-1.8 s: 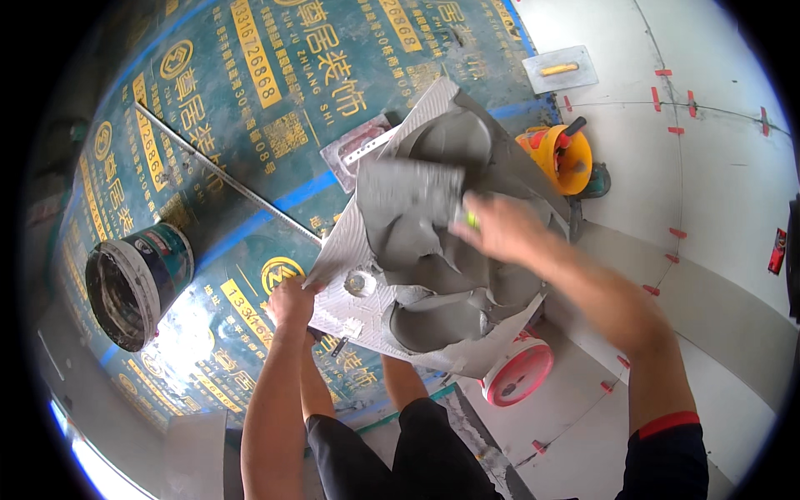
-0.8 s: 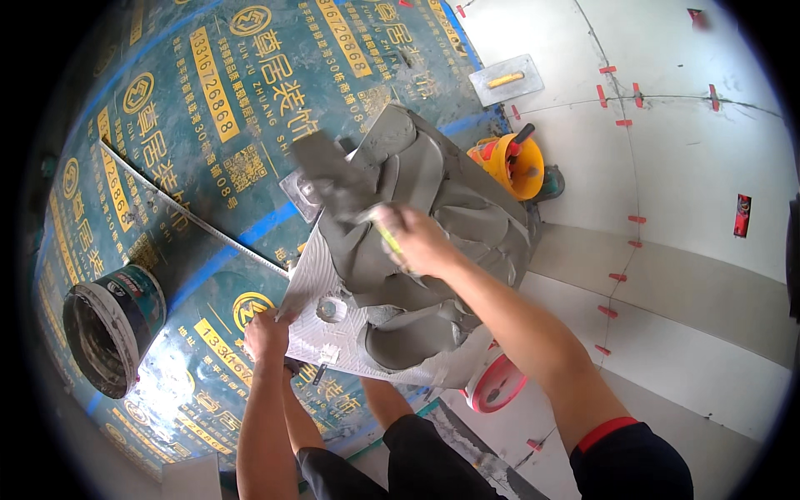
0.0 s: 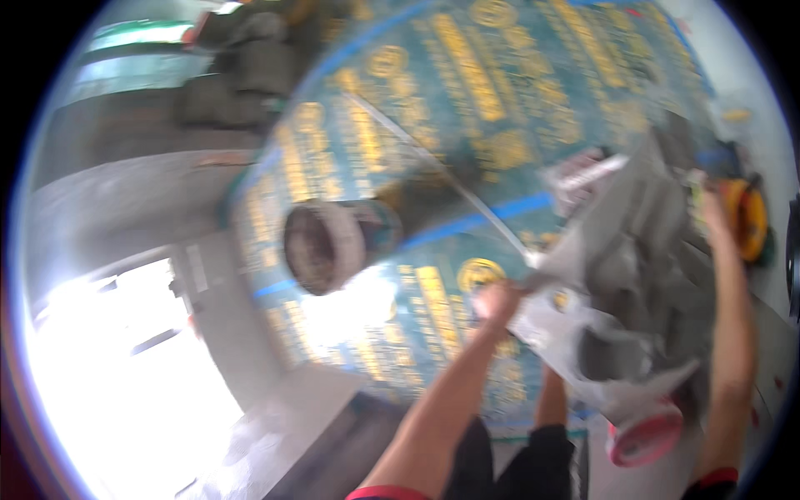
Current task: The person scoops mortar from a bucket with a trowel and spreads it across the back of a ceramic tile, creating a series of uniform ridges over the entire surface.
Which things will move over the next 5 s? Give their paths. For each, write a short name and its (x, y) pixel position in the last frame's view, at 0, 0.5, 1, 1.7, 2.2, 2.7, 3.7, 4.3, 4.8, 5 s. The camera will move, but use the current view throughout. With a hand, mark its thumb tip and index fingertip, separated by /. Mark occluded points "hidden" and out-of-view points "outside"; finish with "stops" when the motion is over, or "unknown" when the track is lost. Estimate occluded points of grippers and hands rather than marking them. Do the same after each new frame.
trowel with green handle: (685, 162) (634, 276) (667, 353) (611, 397) (608, 418) (594, 417) (636, 407) (655, 397) (688, 391) (683, 369)
left hand: (525, 289)/(513, 289) (497, 300)/(483, 290) (517, 292)/(495, 282) (515, 290)/(494, 278) (509, 285)/(489, 271) (503, 271)/(480, 267) (497, 258)/(476, 262) (491, 254)/(465, 263) (493, 259)/(467, 264) (492, 261)/(467, 268)
right hand: (693, 174)/(681, 186) (650, 319)/(652, 321) (657, 384)/(658, 387) (617, 409)/(595, 417) (600, 434)/(584, 435) (568, 436)/(572, 442) (606, 438)/(608, 436) (629, 427)/(637, 427) (668, 409)/(670, 413) (681, 387)/(670, 384)

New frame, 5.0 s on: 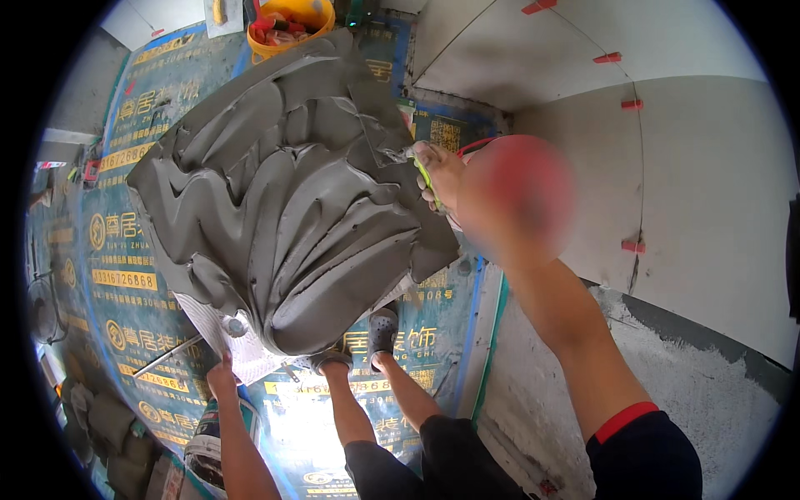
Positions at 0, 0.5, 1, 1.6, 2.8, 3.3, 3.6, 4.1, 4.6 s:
trowel with green handle: (398, 144) (371, 164) (415, 254) (385, 320) (397, 306) (381, 347) (456, 299) (472, 296) (370, 349)
left hand: (225, 350)/(233, 369) (227, 347)/(238, 369) (228, 344)/(236, 363) (228, 339)/(236, 355) (218, 346)/(226, 356) (217, 343)/(223, 353) (219, 342)/(223, 350) (221, 343)/(230, 356) (231, 341)/(239, 362)
right hand: (423, 149)/(423, 164) (399, 153)/(414, 183) (423, 287)/(429, 289) (402, 358)/(407, 351) (404, 356)/(409, 348) (383, 391)/(391, 376) (461, 349)/(467, 344) (488, 336)/(495, 326) (388, 390)/(392, 394)

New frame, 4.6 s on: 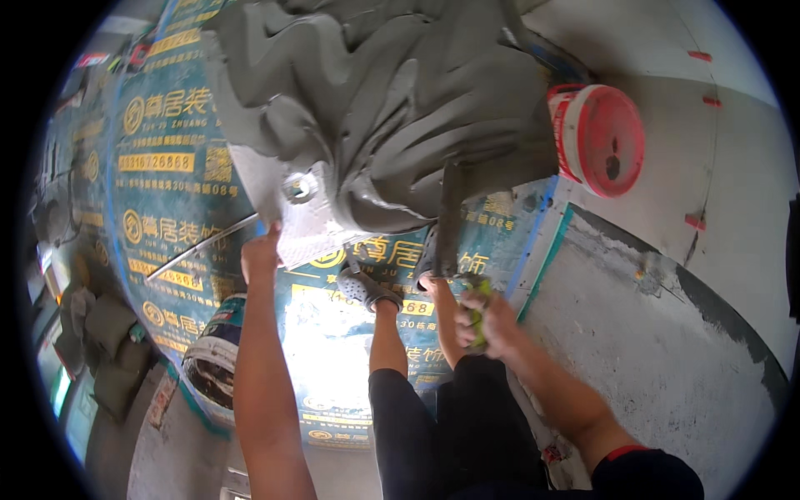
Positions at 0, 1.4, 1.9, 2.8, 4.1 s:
trowel with green handle: (451, 244) (445, 225) (444, 256) (413, 208) (279, 90)
left hand: (272, 225)/(273, 253) (305, 343)/(319, 349) (330, 358)/(343, 363) (344, 362)/(357, 365) (360, 380)/(374, 380)
right hand: (463, 294)/(464, 300) (466, 276)/(471, 262) (492, 279)/(492, 259) (466, 258)/(484, 241) (307, 56)/(295, 30)

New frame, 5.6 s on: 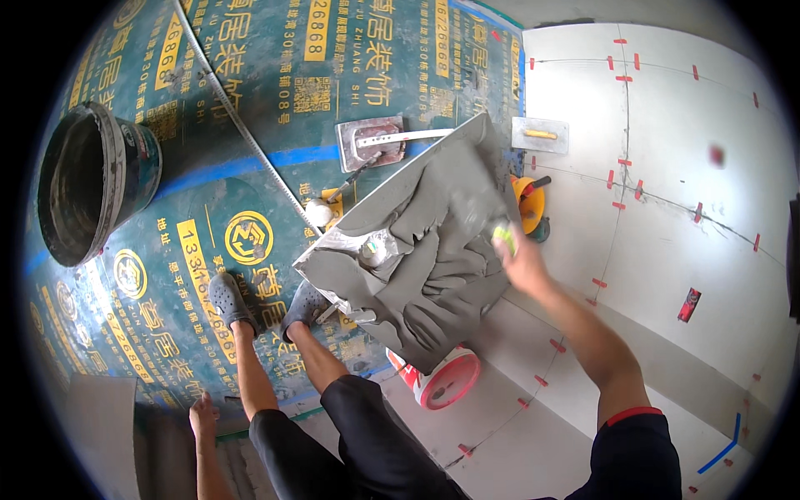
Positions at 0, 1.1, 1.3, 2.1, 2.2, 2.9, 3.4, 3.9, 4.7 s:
trowel with green handle: (479, 204) (497, 252) (446, 241) (439, 304) (446, 328) (416, 268) (379, 319) (354, 336) (262, 296)
left hand: (204, 391)/(213, 405) (190, 384)/(193, 395) (193, 380)/(196, 393) (134, 321)/(134, 338) (115, 304)/(115, 322) (107, 268)/(103, 284) (109, 267)/(106, 282) (109, 262)/(105, 277) (102, 258)/(97, 273)
right hand: (499, 241)/(507, 229) (503, 269)/(495, 272) (458, 278)/(450, 276) (428, 330)/(429, 335) (435, 341)/(431, 348) (400, 310)/(405, 315) (371, 358)/(370, 363) (348, 366)/(333, 358) (219, 343)/(233, 343)

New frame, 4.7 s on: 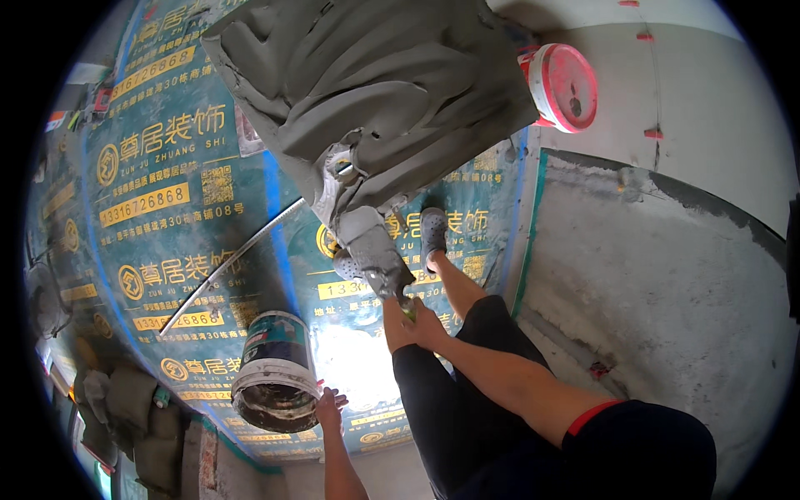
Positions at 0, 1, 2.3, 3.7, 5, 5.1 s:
trowel with green handle: (381, 262) (463, 177) (340, 222) (350, 222) (306, 306) (296, 337)
left hand: (326, 387)/(337, 390) (330, 376)/(342, 380) (337, 374)/(349, 376) (344, 374)/(356, 375) (345, 368)/(357, 367) (358, 368)/(367, 368)
right hand: (402, 320)/(411, 304) (500, 185)/(496, 203) (379, 276)/(381, 264) (387, 262)/(403, 248) (355, 341)/(350, 318) (346, 367)/(337, 348)

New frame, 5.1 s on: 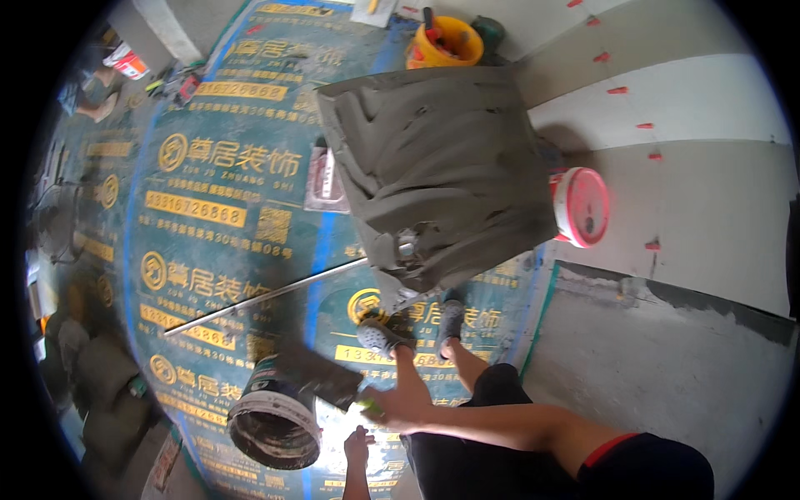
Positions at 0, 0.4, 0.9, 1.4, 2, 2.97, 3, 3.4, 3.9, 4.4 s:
trowel with green handle: (325, 379) (288, 459) (282, 456) (520, 213) (557, 245) (543, 126) (547, 129) (474, 96) (439, 113) (388, 152)
left hand: (360, 427)/(367, 430) (391, 453)/(398, 455) (406, 449)/(403, 448) (367, 430)/(370, 431) (385, 381)/(388, 392) (422, 384)/(427, 393) (423, 387)/(428, 394) (427, 393)/(434, 398) (425, 400)/(434, 404) (421, 396)/(428, 400)
right hand: (366, 415)/(360, 398) (314, 470)/(322, 472) (320, 463)/(322, 462) (521, 243)/(517, 237) (555, 275)/(560, 275) (536, 137)/(534, 147) (539, 142)/(538, 151) (484, 110)/(473, 120) (458, 147)/(460, 148) (418, 181)/(415, 187)

